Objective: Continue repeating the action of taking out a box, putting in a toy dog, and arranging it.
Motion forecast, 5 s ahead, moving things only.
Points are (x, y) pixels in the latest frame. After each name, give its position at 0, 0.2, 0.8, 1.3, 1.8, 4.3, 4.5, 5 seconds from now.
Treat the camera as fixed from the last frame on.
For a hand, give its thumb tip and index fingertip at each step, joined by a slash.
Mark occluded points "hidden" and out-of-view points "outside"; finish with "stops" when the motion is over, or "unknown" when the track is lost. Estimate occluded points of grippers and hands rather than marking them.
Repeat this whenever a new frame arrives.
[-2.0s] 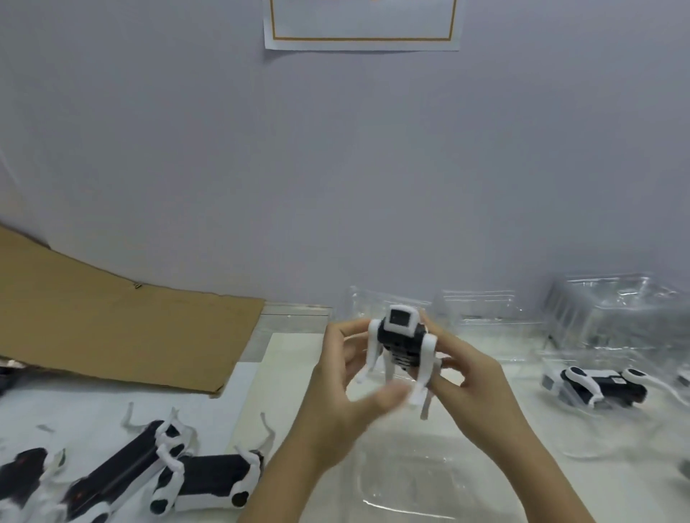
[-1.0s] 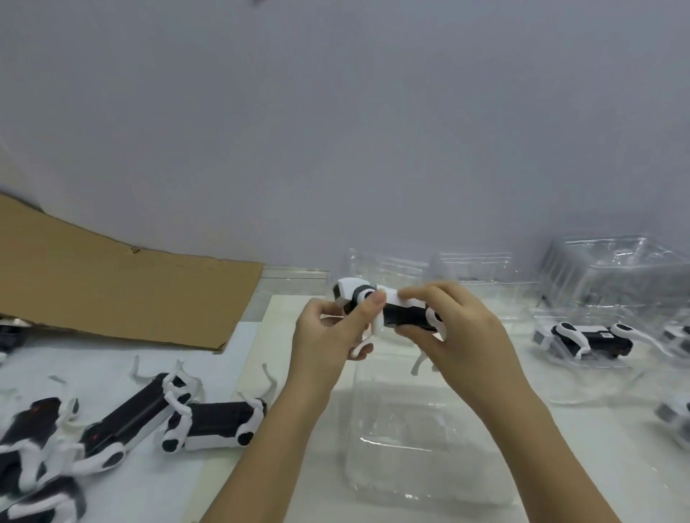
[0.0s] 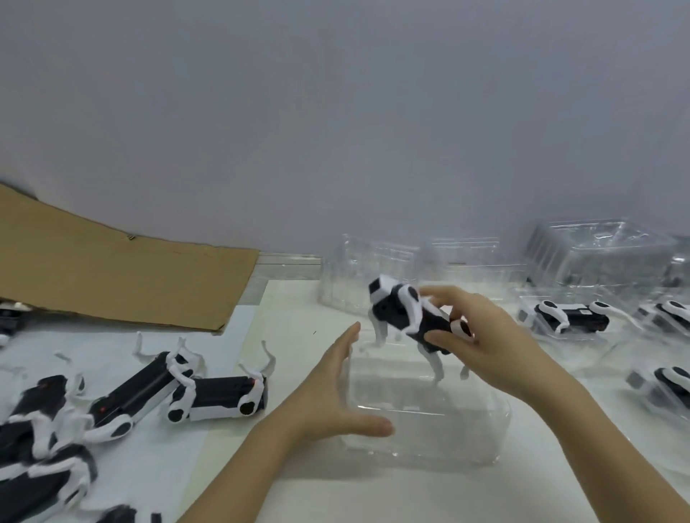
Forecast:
black and white toy dog: (415, 315) (415, 360) (417, 351) (386, 295) (411, 288) (673, 391) stops
clear plastic tray: (423, 401) (418, 396) (414, 364) (391, 297) (432, 299) outside stops
left hand: (398, 435)/(364, 318) (394, 432)/(360, 319) (390, 324)/(357, 298) (368, 296)/(321, 243) (389, 318)/(376, 267) (676, 482)/(573, 325) outside/(635, 381) (517, 372)/(516, 354)
right hand: (429, 333)/(414, 296) (426, 361)/(397, 338) (450, 321)/(440, 320) (421, 295)/(450, 253) (409, 310)/(371, 324) outside outside outside

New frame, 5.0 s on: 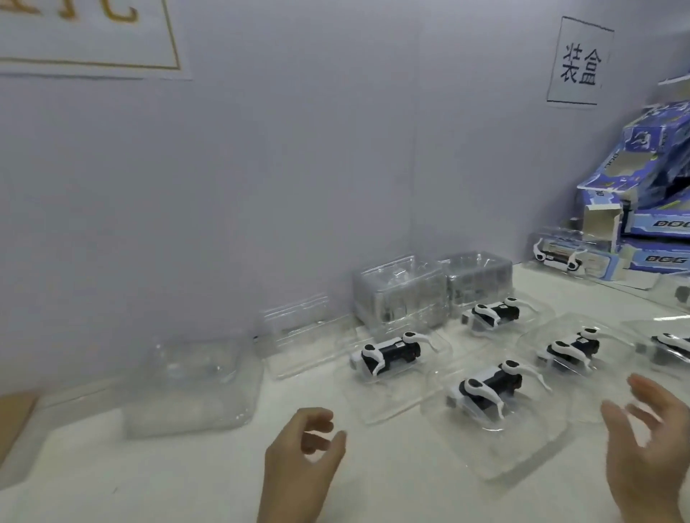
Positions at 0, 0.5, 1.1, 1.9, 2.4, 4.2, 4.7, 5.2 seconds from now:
stack of clear plastic trays: (196, 383) (196, 383) (178, 396) (188, 391) (190, 389) (147, 400) stops
left hand: (345, 440)/(336, 424) (133, 449)/(114, 431) (101, 437)/(115, 430) (130, 411)/(133, 409) (133, 411)/(133, 410) unknown
right hand: (597, 394)/(622, 369) (194, 400)/(188, 362) (142, 413)/(131, 377) (151, 431)/(171, 358) (161, 411)/(192, 345) unknown

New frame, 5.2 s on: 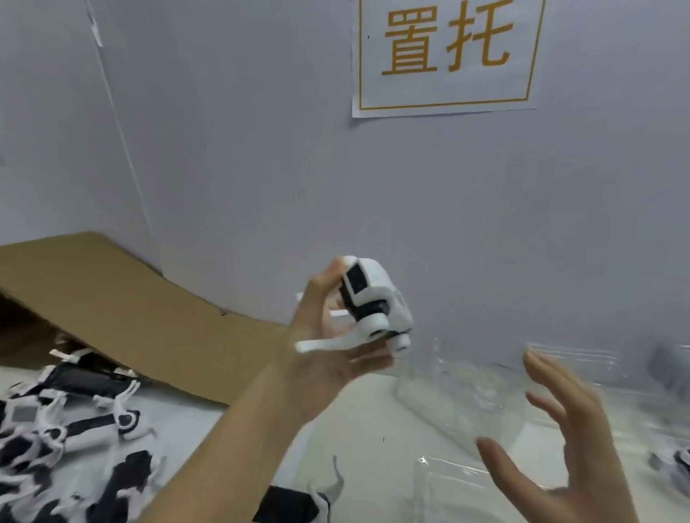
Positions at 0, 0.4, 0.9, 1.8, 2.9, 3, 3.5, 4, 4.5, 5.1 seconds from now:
black and white toy dog: hidden (516, 404) (481, 405) (527, 407) outside outside outside (504, 430) (534, 431) (511, 462)
clear plastic tray: (464, 494) (464, 494) (464, 494) (464, 494) outside outside outside (490, 435) (540, 434) (535, 477)

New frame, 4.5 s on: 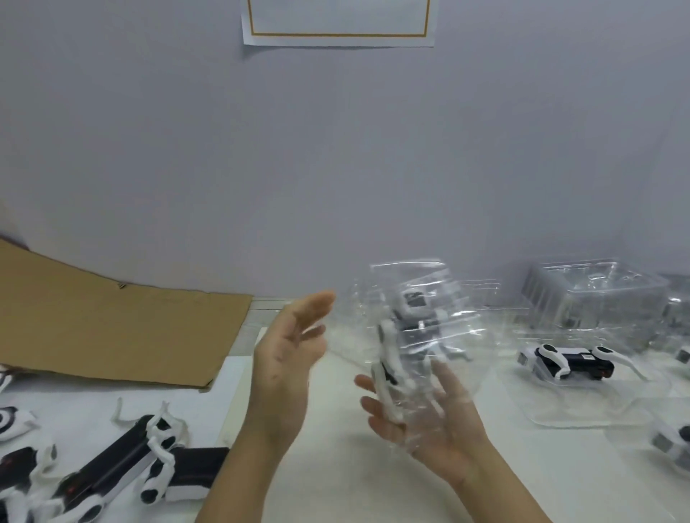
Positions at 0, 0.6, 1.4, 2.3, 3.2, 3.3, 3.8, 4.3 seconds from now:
black and white toy dog: (410, 340) (384, 367) (408, 357) outside outside outside hidden hidden
clear plastic tray: (423, 345) (412, 379) (403, 365) outside outside outside hidden hidden
stack of clear plastic trays: (377, 329) (377, 329) (377, 329) (377, 329) (377, 329) (377, 329) (355, 328) (362, 330)
left hand: (333, 342)/(338, 296) (396, 381)/(393, 343) (370, 360)/(331, 318) outside/(565, 395) (376, 373)/(378, 363) (346, 371)/(340, 359) (338, 363)/(331, 360) (352, 356)/(359, 358)
right hand: (414, 363)/(362, 372) (367, 409)/(354, 402) (428, 350)/(456, 289) outside outside (546, 397)/(545, 374) (353, 339)/(351, 308) (388, 333)/(398, 300)

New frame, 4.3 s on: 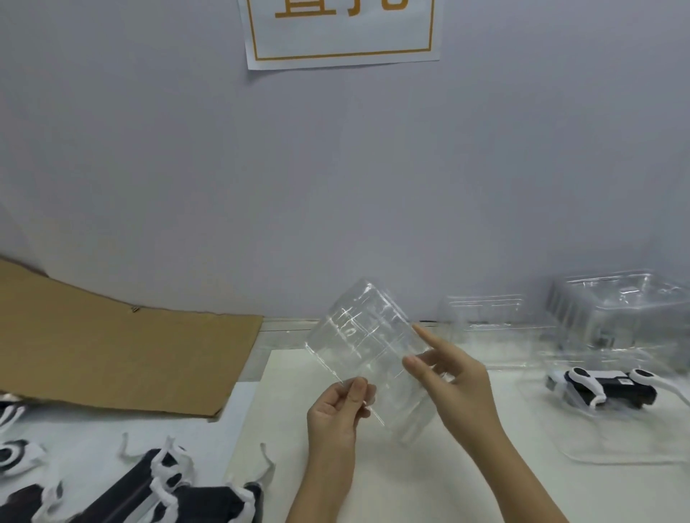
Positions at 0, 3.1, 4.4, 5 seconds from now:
black and white toy dog: hidden hidden (381, 371) (400, 351)

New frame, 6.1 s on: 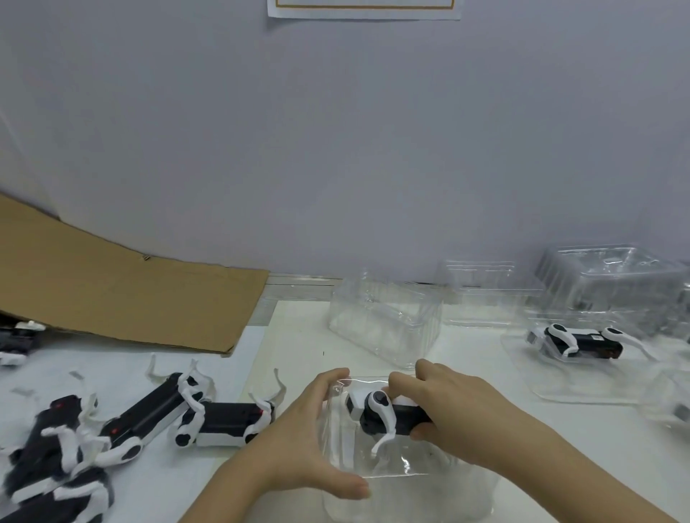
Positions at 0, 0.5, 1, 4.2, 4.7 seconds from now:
black and white toy dog: (390, 416) (415, 418) (397, 314) outside outside
clear plastic tray: (401, 448) (411, 428) (395, 326) outside outside
left hand: (371, 491)/(354, 364) (377, 394)/(334, 356) (367, 312)/(329, 271) (686, 517)/(552, 363) unknown
right hand: (408, 418)/(386, 388) (457, 375)/(458, 345) (412, 318)/(454, 256) outside unknown

